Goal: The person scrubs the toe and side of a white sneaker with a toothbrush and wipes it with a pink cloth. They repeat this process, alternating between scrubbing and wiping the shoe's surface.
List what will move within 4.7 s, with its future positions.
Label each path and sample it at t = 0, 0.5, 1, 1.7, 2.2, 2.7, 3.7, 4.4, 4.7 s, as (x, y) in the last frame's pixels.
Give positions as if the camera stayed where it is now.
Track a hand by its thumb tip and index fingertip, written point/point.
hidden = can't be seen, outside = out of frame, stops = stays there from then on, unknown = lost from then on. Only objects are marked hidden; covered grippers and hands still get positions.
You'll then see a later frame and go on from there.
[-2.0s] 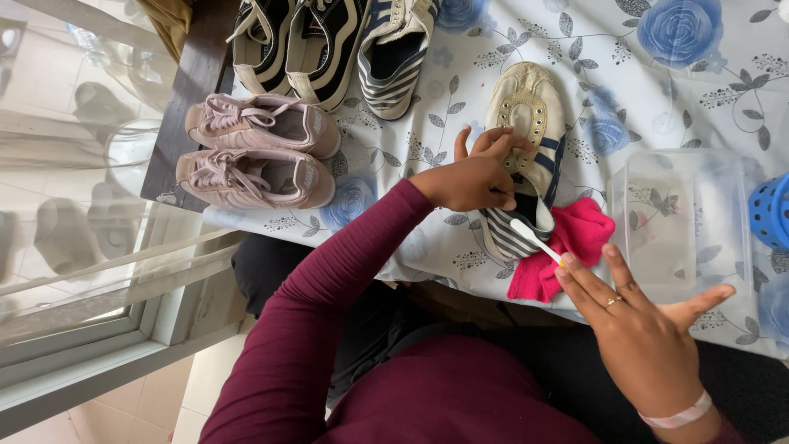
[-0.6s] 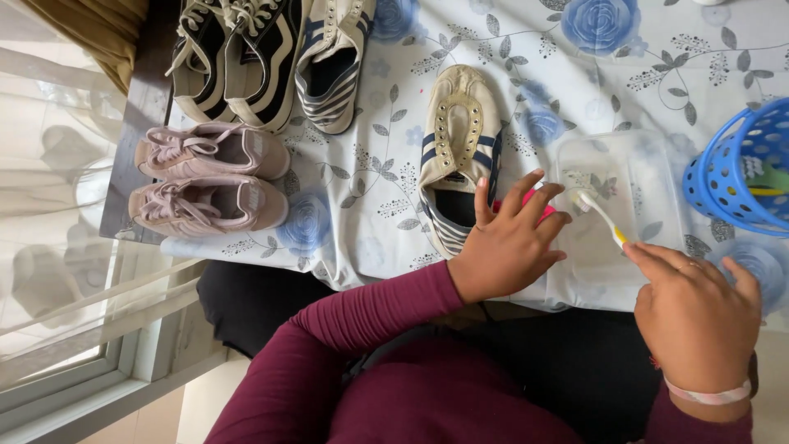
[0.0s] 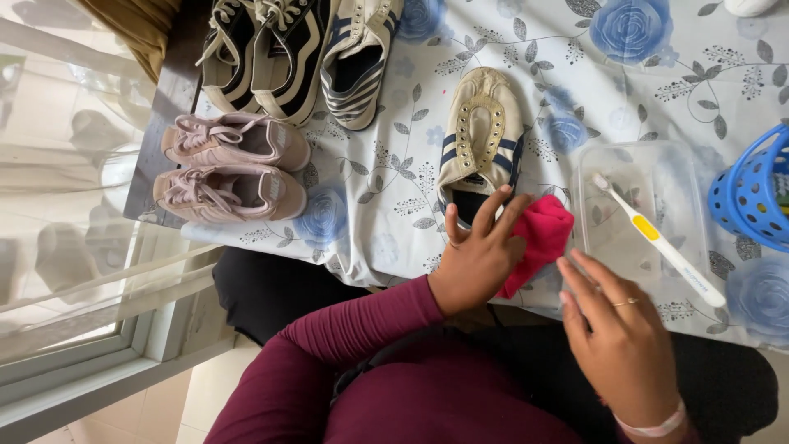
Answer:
pink cloth: (538, 241) (522, 247) (518, 245) (518, 241) (525, 233) (516, 234) (516, 243) stops
left hand: (518, 237)/(507, 256) (478, 241)/(482, 230) (473, 243)/(470, 240) (478, 238)/(463, 239) (466, 233)/(452, 235) (467, 238)/(452, 240) (459, 232)/(447, 233) (461, 229)/(449, 231) (469, 228)/(457, 224)
right hand: (563, 294)/(560, 261) (500, 265)/(498, 253) (491, 234)/(499, 232) (486, 218)/(494, 214) (480, 238)/(478, 234) (489, 213)/(496, 210) stops

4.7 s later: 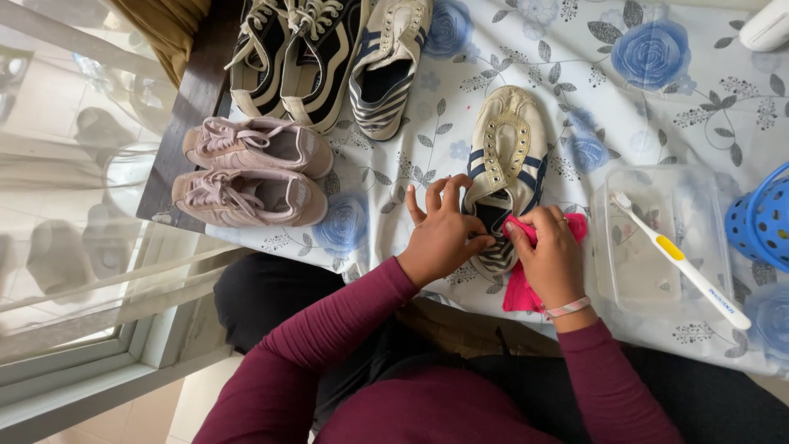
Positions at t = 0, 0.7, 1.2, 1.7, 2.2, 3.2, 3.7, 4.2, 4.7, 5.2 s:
left hand: (493, 243)/(480, 238) (516, 244)/(503, 234) (480, 222)/(482, 219) (480, 214)/(472, 204) (484, 220)/(473, 211) (486, 223)/(483, 229) (496, 234)/(481, 228) (490, 235)/(479, 229) (492, 248)/(485, 233) (501, 244)/(502, 231)
right hand: (509, 227)/(523, 227) (545, 244)/(550, 245) (500, 239)/(506, 243) (486, 222)/(488, 227) (518, 252)/(507, 249) (525, 247)/(501, 237) (523, 242)/(503, 231) (526, 242)/(508, 236) (500, 242)/(502, 236) (516, 228)/(513, 224)

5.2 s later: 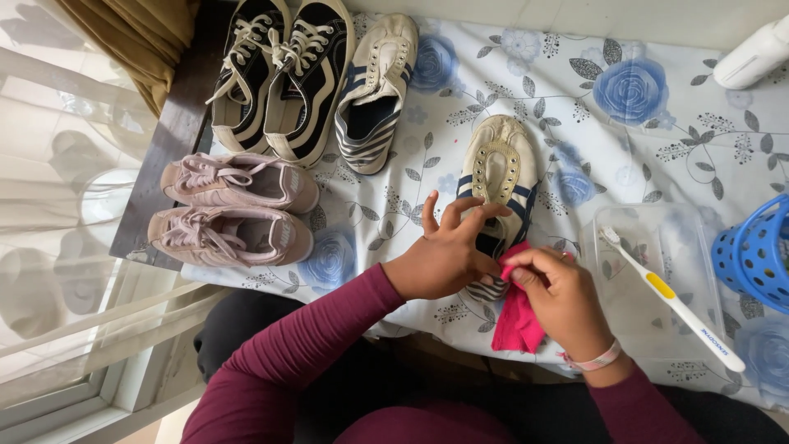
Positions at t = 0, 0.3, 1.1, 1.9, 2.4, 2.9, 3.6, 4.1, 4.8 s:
white and yellow toothbrush: (669, 296) (669, 296) (669, 296) (669, 296) (659, 290) (676, 299) (649, 297) (639, 294) (628, 293)
pink cloth: (524, 300) (533, 298) (546, 287) stops
left hand: (493, 285)/(493, 272) (479, 296)/(479, 280) (485, 288)/(470, 257) (538, 289)/(527, 262) (626, 341)/(610, 269) (615, 344)/(611, 271) (624, 347)/(612, 272) (622, 348)/(611, 271) (617, 345)/(609, 269)
right hand: (508, 269)/(505, 265) (535, 299)/(531, 301) (536, 269)/(524, 253) (588, 284)/(585, 255) (675, 317)/(650, 287) (685, 323)/(671, 281) (634, 325)/(642, 275) (634, 329)/(634, 273) (627, 330)/(623, 269)

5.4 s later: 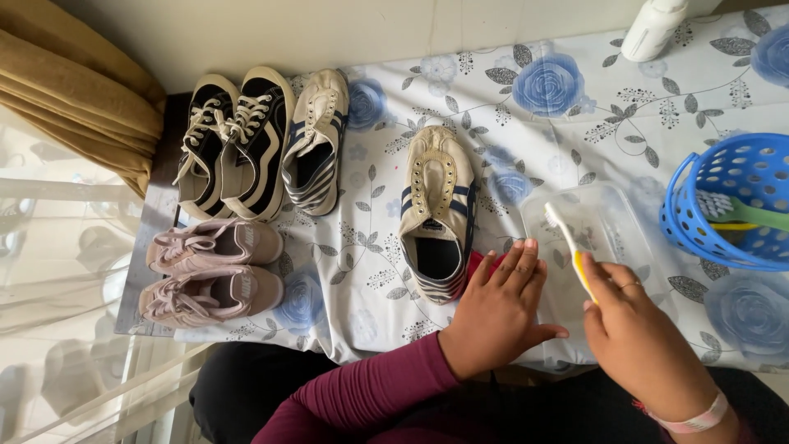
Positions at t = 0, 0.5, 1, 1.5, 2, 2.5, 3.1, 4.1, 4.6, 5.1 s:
white and yellow toothbrush: (586, 274) (582, 279) (535, 304) (511, 319) (497, 335) (487, 330) (499, 327) (491, 333) (485, 341) (484, 343)
left hand: (565, 335)/(540, 265) (555, 329)/(541, 273) (434, 285)/(421, 286) (442, 285)/(430, 288) (428, 281)/(416, 297) stops
right hand: (589, 310)/(580, 253) (586, 309)/(577, 253) (546, 336)/(528, 278) (516, 339)/(509, 286) (500, 358)/(488, 305) (495, 363)/(478, 306) (516, 351)/(488, 306) (511, 357)/(477, 312) (514, 366)/(472, 320) (511, 370)/(470, 324)

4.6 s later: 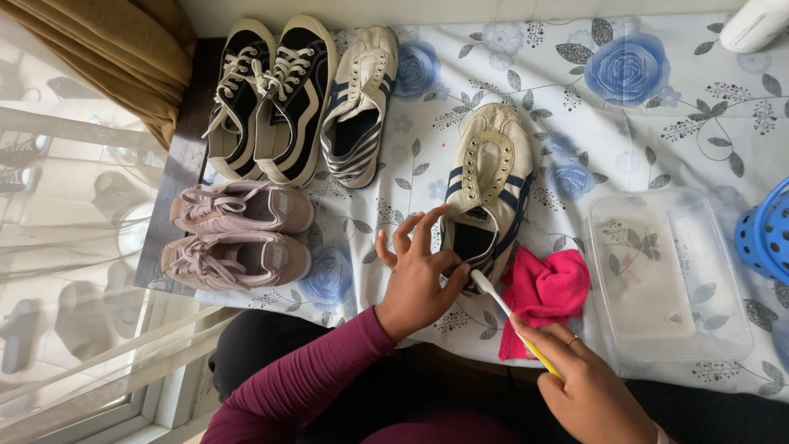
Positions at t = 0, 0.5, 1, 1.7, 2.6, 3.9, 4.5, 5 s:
white and yellow toothbrush: (530, 343) (530, 344) (535, 338) (535, 338) (543, 331) (531, 337) stops
right hand: (554, 371)/(514, 318) (550, 374)/(512, 321) (556, 366)/(519, 311) (553, 366)/(518, 316) (554, 361)/(530, 304) (551, 366)/(516, 313) (550, 366)/(515, 317) (556, 357)/(515, 319)

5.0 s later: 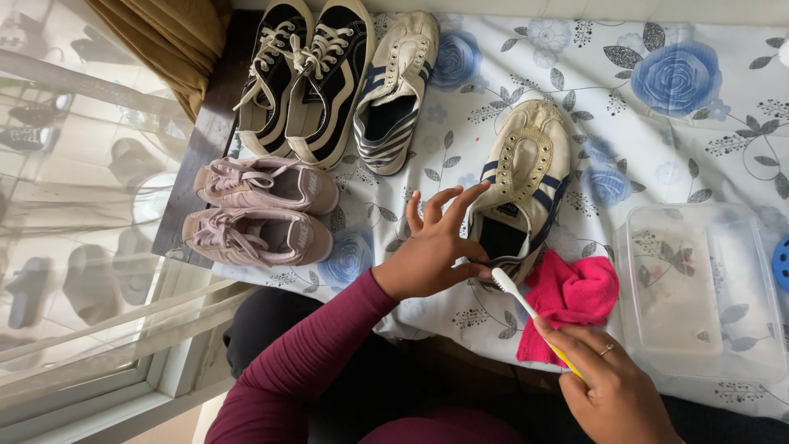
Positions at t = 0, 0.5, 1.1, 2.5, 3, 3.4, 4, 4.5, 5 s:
white and yellow toothbrush: (552, 343) (543, 335) (553, 328) (560, 334) (553, 333) (544, 338) (547, 339) (565, 328) (555, 329)
left hand: (491, 275)/(481, 273) (502, 260)/(481, 257) (497, 257)/(480, 264) (490, 264)/(478, 263) (490, 261)/(474, 266) (487, 260)/(477, 262) (483, 265)/(469, 272) stops
right hand: (578, 363)/(540, 321) (560, 354)/(528, 321) (577, 354)/(540, 313) (576, 361)/(544, 312) (572, 361)/(539, 309) (567, 364)/(531, 320) (566, 368)/(534, 318) (582, 356)/(556, 301) (572, 361)/(541, 304)

